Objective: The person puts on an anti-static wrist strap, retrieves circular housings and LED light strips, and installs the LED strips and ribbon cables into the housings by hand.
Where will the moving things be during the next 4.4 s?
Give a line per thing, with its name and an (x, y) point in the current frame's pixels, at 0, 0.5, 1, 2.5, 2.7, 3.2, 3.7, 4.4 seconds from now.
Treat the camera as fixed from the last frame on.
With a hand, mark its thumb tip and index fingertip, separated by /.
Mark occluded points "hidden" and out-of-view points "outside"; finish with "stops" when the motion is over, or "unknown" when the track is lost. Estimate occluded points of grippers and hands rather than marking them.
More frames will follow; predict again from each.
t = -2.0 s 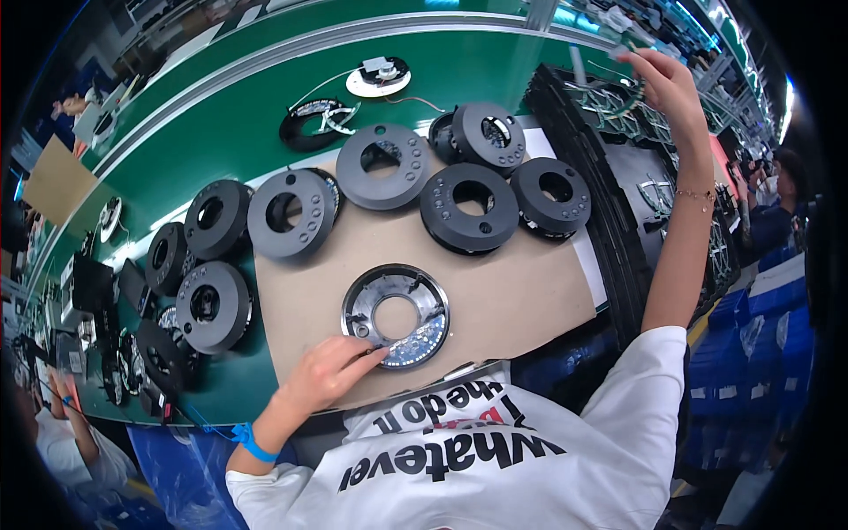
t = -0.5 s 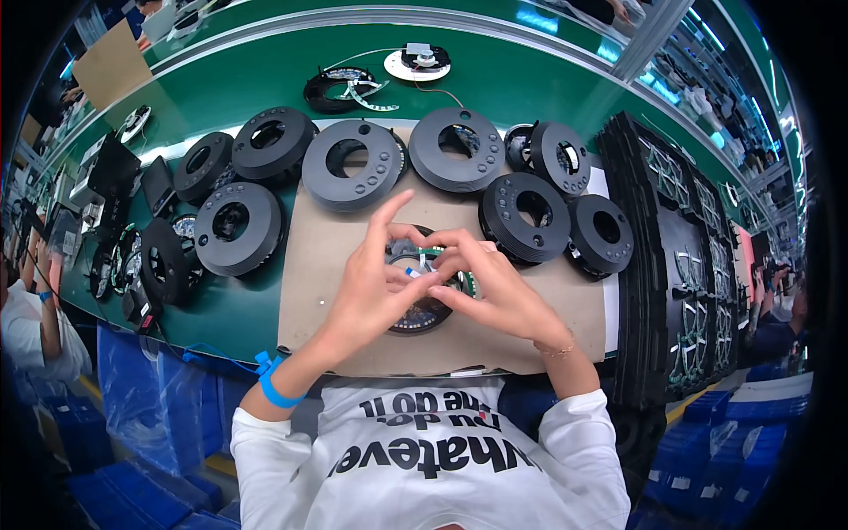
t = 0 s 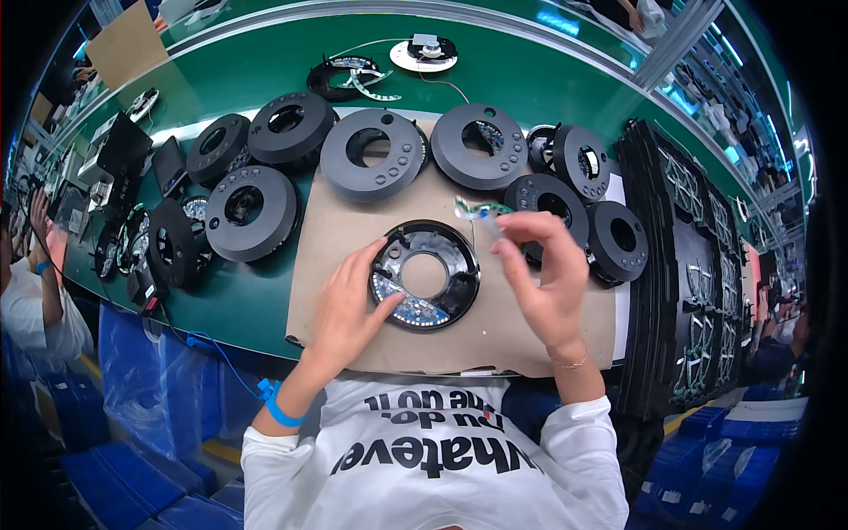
black ring housing with blue circuit board: (424, 274) (425, 319) stops
curved green LED strip with ribbon cable: (480, 215) (401, 237) (397, 237) (392, 239) stops
left hand: (398, 299)/(378, 238) (391, 314)/(389, 272) (374, 333)/(401, 307) (383, 319)/(387, 284) (383, 321)/(389, 285) (385, 318)/(388, 295) (388, 309)/(386, 295) (398, 311)/(390, 251)
right hand: (495, 249)/(494, 226) (434, 306)/(430, 298) (432, 310)/(421, 300) (423, 308)/(422, 306) stops

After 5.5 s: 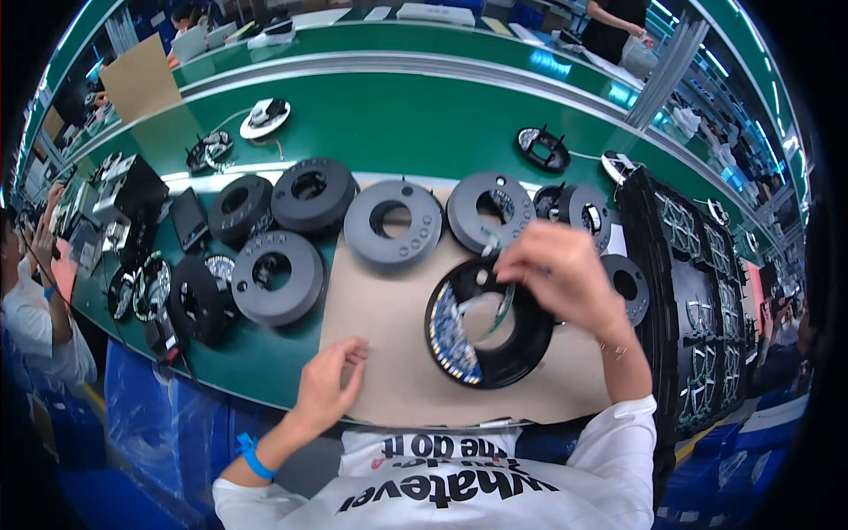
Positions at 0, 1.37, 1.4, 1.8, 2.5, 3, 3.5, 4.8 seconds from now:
black ring housing with blue circuit board: (489, 322) (440, 150) stops
curved green LED strip with ribbon cable: (501, 294) (455, 140) stops
black ring housing with blue circuit board: (542, 148) (482, 125) (484, 143) (500, 345) (439, 342) (449, 343) (453, 341) (454, 333)
curved green LED strip with ribbon cable: hidden (700, 315) (700, 315) (700, 315) (678, 312) (677, 253) (531, 342) (483, 325)
left hand: (359, 366)/(362, 344) (373, 354)/(362, 300) (378, 348)/(361, 286) (440, 341)/(429, 303) (379, 361)/(388, 310) (399, 372)/(426, 337) (403, 366)/(427, 329) (476, 351)/(457, 351)
right hand: (506, 272)/(511, 265) (499, 177)/(495, 142) (492, 199)/(483, 159) (510, 406)/(509, 393) (676, 311)/(686, 297) (694, 234)/(681, 228) (530, 340)/(509, 341) (489, 327)/(482, 320)

